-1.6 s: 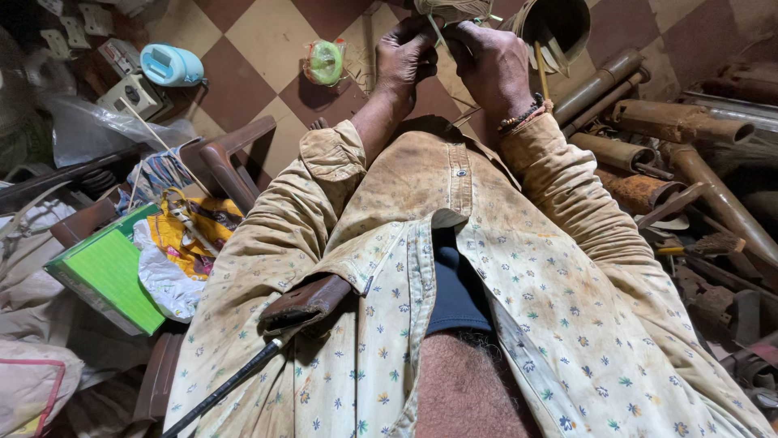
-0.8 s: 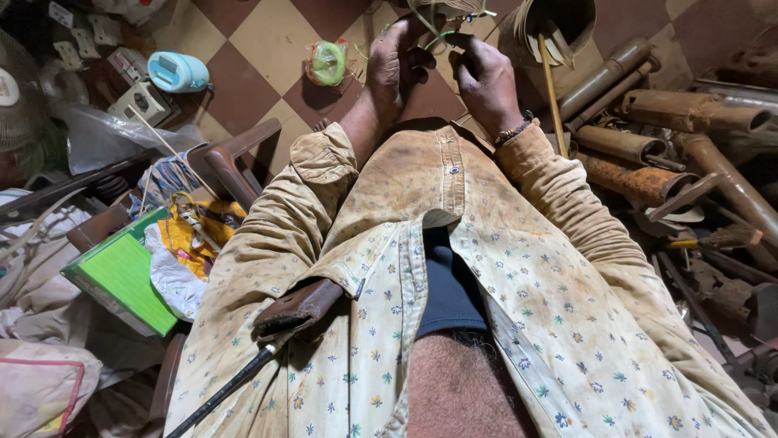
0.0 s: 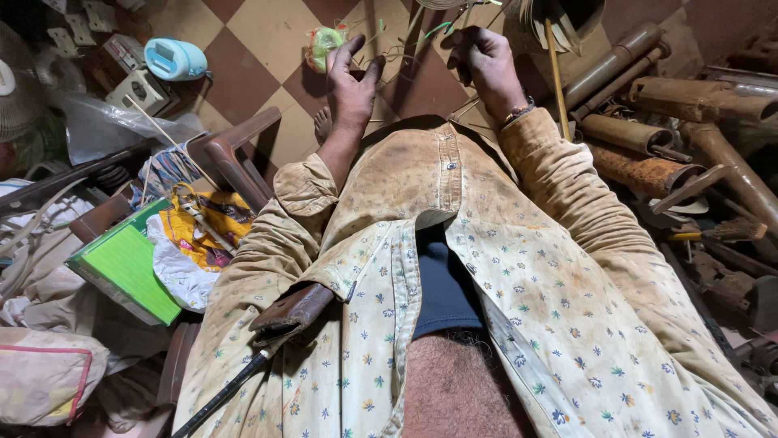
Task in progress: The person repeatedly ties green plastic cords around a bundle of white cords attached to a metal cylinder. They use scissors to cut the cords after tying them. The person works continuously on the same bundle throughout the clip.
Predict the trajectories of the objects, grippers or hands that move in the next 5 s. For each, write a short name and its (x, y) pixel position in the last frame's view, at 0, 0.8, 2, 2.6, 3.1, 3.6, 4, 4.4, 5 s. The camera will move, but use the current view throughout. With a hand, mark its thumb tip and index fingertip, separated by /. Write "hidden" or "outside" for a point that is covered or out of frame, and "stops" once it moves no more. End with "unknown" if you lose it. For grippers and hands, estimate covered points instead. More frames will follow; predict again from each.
green plastic cord: (440, 27) (523, 71) (534, 52) (495, 81) (496, 61) (481, 96) (481, 19) (491, 7) (498, 21)
left hand: (381, 48)/(360, 29) (476, 132)/(481, 127) (511, 83)/(517, 65) (499, 75)/(505, 55) (466, 55)/(466, 42) (462, 60)/(457, 50) (444, 27)/(452, 32) outside outside
right hand: (456, 36)/(447, 32) (514, 89)/(540, 42) (534, 36)/(515, 36) (508, 76)/(501, 40) (493, 66)/(500, 46) (487, 71)/(485, 59) outside outside outside

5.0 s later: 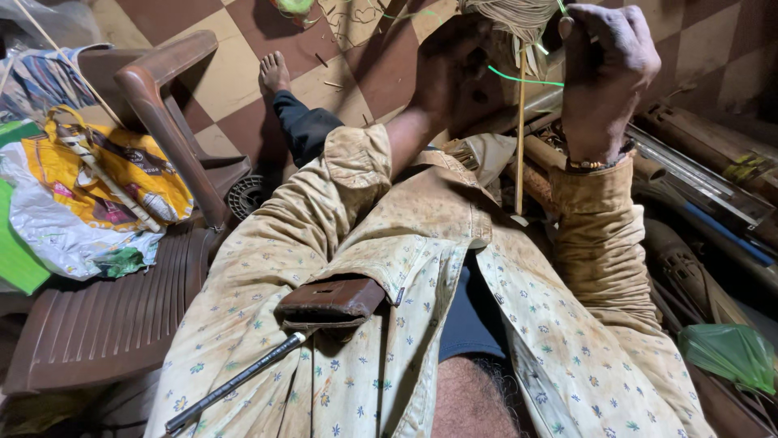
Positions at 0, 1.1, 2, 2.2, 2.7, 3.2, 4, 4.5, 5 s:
green plastic cord: (525, 78) (517, 58) (500, 39) (505, 44) (520, 52) (523, 55) (486, 59) (477, 62) (463, 66)
left hand: (475, 31)/(482, 28) (485, 36)/(476, 18) (498, 38)/(503, 35) (507, 30)/(509, 31) (527, 29)/(526, 28) (511, 109)/(506, 106) (492, 74)/(490, 40) (484, 66)/(484, 55) (471, 54)/(468, 50)
right hand: (568, 20)/(574, 9) (557, 39)/(589, 6) (558, 13)/(539, 24) (551, 24)/(543, 23) (537, 66)/(539, 66) (553, 37)/(543, 23) (529, 46)/(524, 44) (534, 55)/(522, 52) (489, 51)/(497, 34)

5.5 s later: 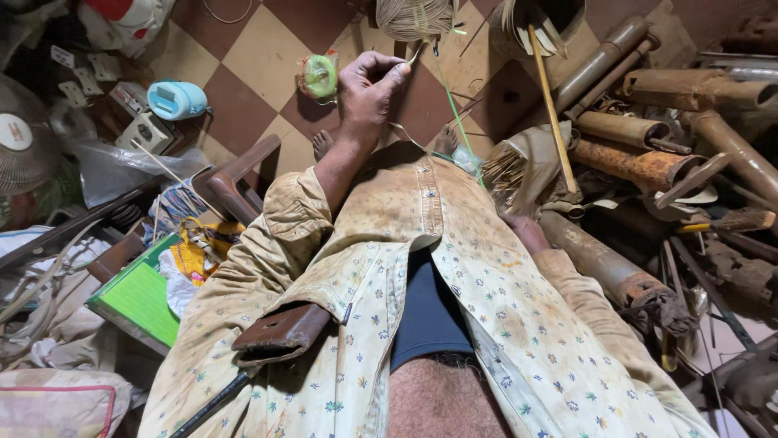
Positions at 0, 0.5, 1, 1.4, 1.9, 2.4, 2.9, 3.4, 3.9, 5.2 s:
green plastic cord: (425, 58) (395, 66) (434, 60) (432, 34) (446, 31) (428, 45) (438, 57) (409, 62) (418, 65) (431, 75)
left hand: (403, 67)/(402, 64) (390, 68)/(383, 68) (397, 13)/(395, 25) (408, 76)/(403, 85) (404, 62)/(398, 72) (400, 59)/(395, 69) (410, 66)/(408, 77) (397, 81)/(403, 87) (411, 93)/(416, 82) (416, 93)/(417, 84)
right hand: (492, 224)/(488, 209) (394, 94)/(390, 79) outside/(488, 13) outside outside outside/(421, 3) (436, 4)/(431, 21) (433, 75)/(419, 86) (444, 110)/(433, 90) (439, 87)/(442, 66)

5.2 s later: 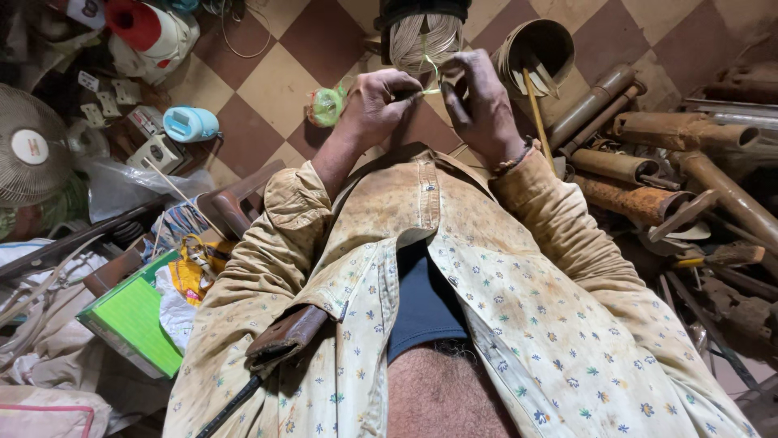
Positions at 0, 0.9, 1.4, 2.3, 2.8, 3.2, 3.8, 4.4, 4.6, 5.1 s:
green plastic cord: (432, 80) (430, 62) (443, 49) (417, 43) (431, 24) (434, 20) (440, 9) (455, 5) (463, 3) (463, 3)
metal scissors: hidden hidden (499, 33) outside (506, 33) (464, 51) (447, 67) (455, 84) (507, 85) (523, 80)
left hand: (417, 96)/(419, 88) (400, 29)/(393, 50) (386, 51)/(405, 55) (399, 50)/(386, 41) (501, 89)/(499, 55) (450, 63)/(447, 55) (433, 59)/(435, 50) (383, 16)/(391, 22) (341, 25)/(355, 38) (403, 49)/(403, 38)
right hand: (439, 90)/(442, 70) (480, 73)/(475, 75) (495, 51)/(504, 23) (570, 15)/(564, 1) (509, 59)/(515, 35) (488, 88)/(482, 60) (489, 120)/(460, 90) (479, 130)/(479, 93) (497, 126)/(504, 92) (506, 133)/(506, 94)

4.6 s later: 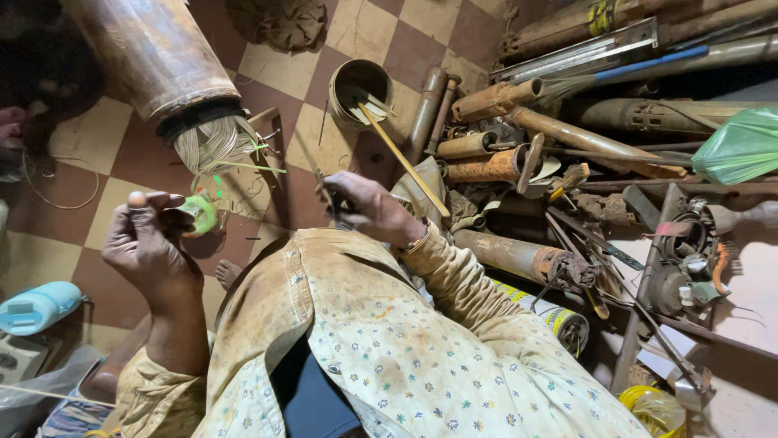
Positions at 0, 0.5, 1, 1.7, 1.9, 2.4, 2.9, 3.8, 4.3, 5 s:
green plastic cord: (221, 168) (221, 168) (221, 168) (203, 186) (195, 192) (182, 189) (144, 217) (149, 219) (155, 217) (166, 220)
metal scissors: (321, 183) (332, 173) (309, 177) (289, 176) (284, 180) (257, 188) (275, 206) (236, 194) (243, 196) (242, 187)
left hand: (138, 199)/(160, 202) (226, 173)/(223, 162) (222, 177)/(195, 164) (193, 182)/(203, 191) (181, 186)/(187, 194) (187, 180)/(199, 181) (185, 196)/(186, 195) (188, 197)/(194, 190) (198, 203)/(205, 192) (200, 210)/(206, 200)
right hand: (331, 216)/(321, 190) (341, 218)/(325, 189) (324, 218)/(305, 186) (322, 219)/(295, 188) (319, 222)/(288, 191) (302, 226)/(270, 195) (320, 230)/(286, 216) (277, 216)/(250, 205) (286, 220)/(258, 209) (288, 206)/(258, 192)

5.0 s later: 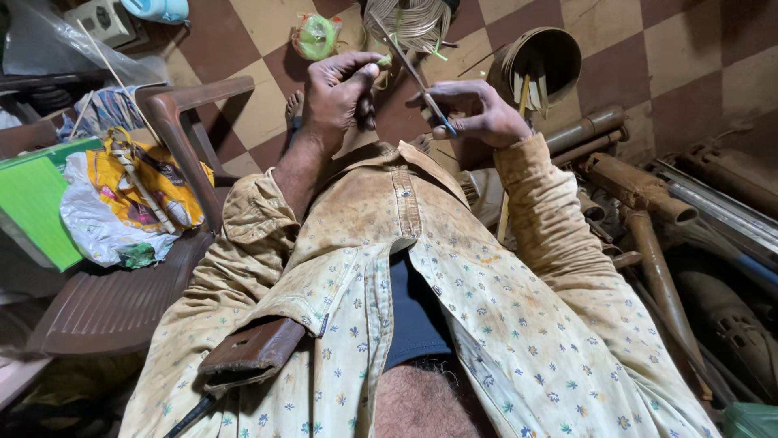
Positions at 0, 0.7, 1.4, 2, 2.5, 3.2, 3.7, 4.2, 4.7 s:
green plastic cord: (384, 62) (345, 78) (338, 83) (334, 80) (349, 82) (336, 80) (345, 71) hidden hidden
metal scissors: (417, 80) outside (647, 21) (605, 57) (592, 48) (603, 63) (602, 43) stops
green plastic cord: hidden hidden hidden hidden hidden hidden (465, 76) (417, 106) (414, 106)
left hand: (367, 70)/(378, 66) (341, 86)/(346, 91) (331, 90)/(337, 93) (328, 86)/(335, 86) (344, 90)/(351, 92) (332, 88)/(340, 87) (339, 81)/(346, 80) (365, 89)/(367, 95) (323, 102)/(304, 60)
right hand: (441, 130)/(423, 95) (480, 31)/(512, 21) (462, 49)/(477, 36) (454, 64)/(469, 43) (496, 55)/(509, 46) (486, 62)/(485, 56) (468, 66)/(471, 55) (385, 137)/(378, 121) (421, 136)/(414, 135)

